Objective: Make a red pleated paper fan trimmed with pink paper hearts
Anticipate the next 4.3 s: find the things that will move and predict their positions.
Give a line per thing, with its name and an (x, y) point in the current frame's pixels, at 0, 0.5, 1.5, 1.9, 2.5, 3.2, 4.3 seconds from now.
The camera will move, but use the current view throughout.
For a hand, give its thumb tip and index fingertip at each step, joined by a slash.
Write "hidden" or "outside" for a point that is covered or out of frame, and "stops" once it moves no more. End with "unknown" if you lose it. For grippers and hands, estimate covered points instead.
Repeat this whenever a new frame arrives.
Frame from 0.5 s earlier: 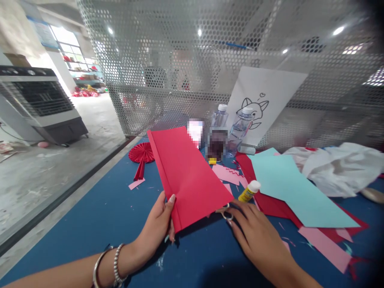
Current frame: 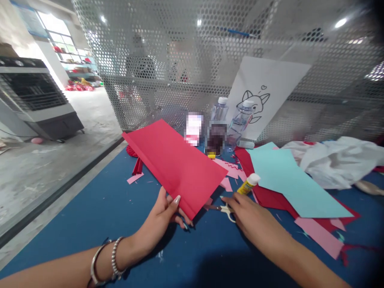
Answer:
red paper sheet: (177, 166) (182, 166) (191, 170) (191, 172) (190, 173) (194, 176) (192, 177)
white-handled scissors: (223, 210) (225, 230) (213, 244) (213, 243) (211, 241) (210, 241) (211, 236)
left hand: (182, 195)/(181, 185) (183, 195)/(183, 195) (188, 205)/(187, 202) (188, 205)/(188, 201) (188, 204)/(188, 201) (190, 207)/(190, 201) (192, 208)/(192, 198)
right hand: (242, 213)/(223, 201) (231, 241)/(224, 236) (207, 268)/(213, 268) (207, 262)/(215, 267) (205, 258)/(213, 265) (202, 255)/(209, 263) (205, 245)/(205, 258)

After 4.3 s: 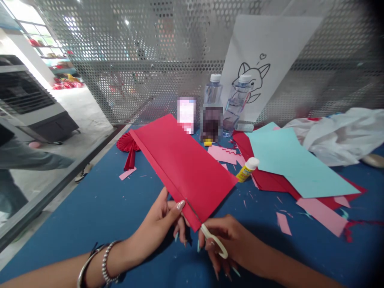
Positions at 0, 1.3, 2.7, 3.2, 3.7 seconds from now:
red paper sheet: (184, 168) (187, 177) (189, 177) (187, 177) (197, 183)
left hand: (185, 201)/(186, 190) (187, 207)/(192, 200) (181, 197)/(182, 218) (182, 198)/(183, 220) (187, 205)/(185, 228)
right hand: (200, 238)/(202, 250) (197, 247)/(199, 255) (198, 251)/(212, 262) (202, 249)/(205, 252) (200, 247)/(203, 259)

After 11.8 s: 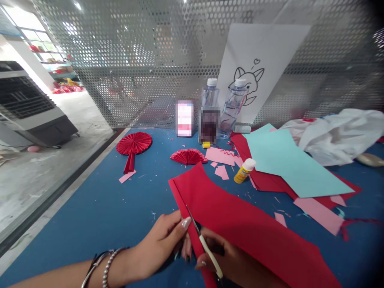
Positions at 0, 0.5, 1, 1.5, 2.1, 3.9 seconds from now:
red paper sheet: (249, 228) (249, 229) (255, 229) (258, 231) (260, 233) (273, 230)
white-handled scissors: (203, 240) (202, 241) (203, 240) (202, 239) (201, 240) (261, 207)
left hand: (192, 217)/(192, 242) (185, 207)/(183, 225) (192, 219)/(191, 240) (196, 226)/(198, 246) (185, 205)/(184, 228) (174, 174)/(176, 190)
right hand: (193, 257)/(194, 257) (190, 263)/(215, 257) (194, 260)/(205, 260) (195, 259)/(192, 262) (193, 257)/(204, 254) unknown

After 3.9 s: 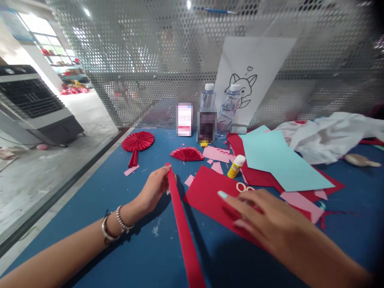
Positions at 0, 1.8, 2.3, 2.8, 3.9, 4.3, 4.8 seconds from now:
narrow red paper strip: (182, 228) (214, 230) (214, 232) (213, 228) (209, 214) (208, 211) (206, 207)
left hand: (172, 166)/(174, 180) outside/(230, 260) outside/(228, 259) outside/(225, 253) outside/(217, 244) outside/(215, 240) (204, 286)/(212, 233)

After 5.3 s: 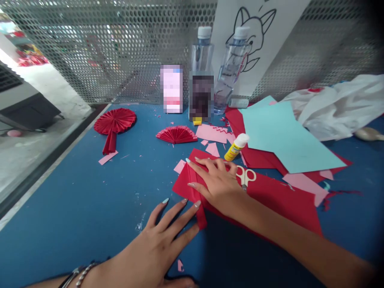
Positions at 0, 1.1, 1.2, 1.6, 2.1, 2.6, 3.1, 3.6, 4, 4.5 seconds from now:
narrow red paper strip: (197, 197) (197, 198) (196, 198) (196, 198) (198, 210) (177, 265) (218, 201) (221, 214) (216, 200) (207, 220)
left hand: (190, 284)/(204, 228) (190, 280)/(208, 226) (190, 279)/(209, 226) (189, 281)/(208, 225) outside/(210, 247) (185, 257)/(197, 261) (220, 208)/(216, 220) (210, 219)/(214, 227) (208, 208)/(204, 217) (210, 225)/(202, 245)
right hand: (192, 181)/(190, 162) (192, 180)/(188, 162) (191, 179)/(188, 162) (191, 179)/(190, 157) (197, 171)/(200, 167) (208, 173)/(204, 169) (232, 200)/(227, 196) (244, 201)/(237, 217) (228, 204)/(223, 205) (222, 221)/(237, 244)

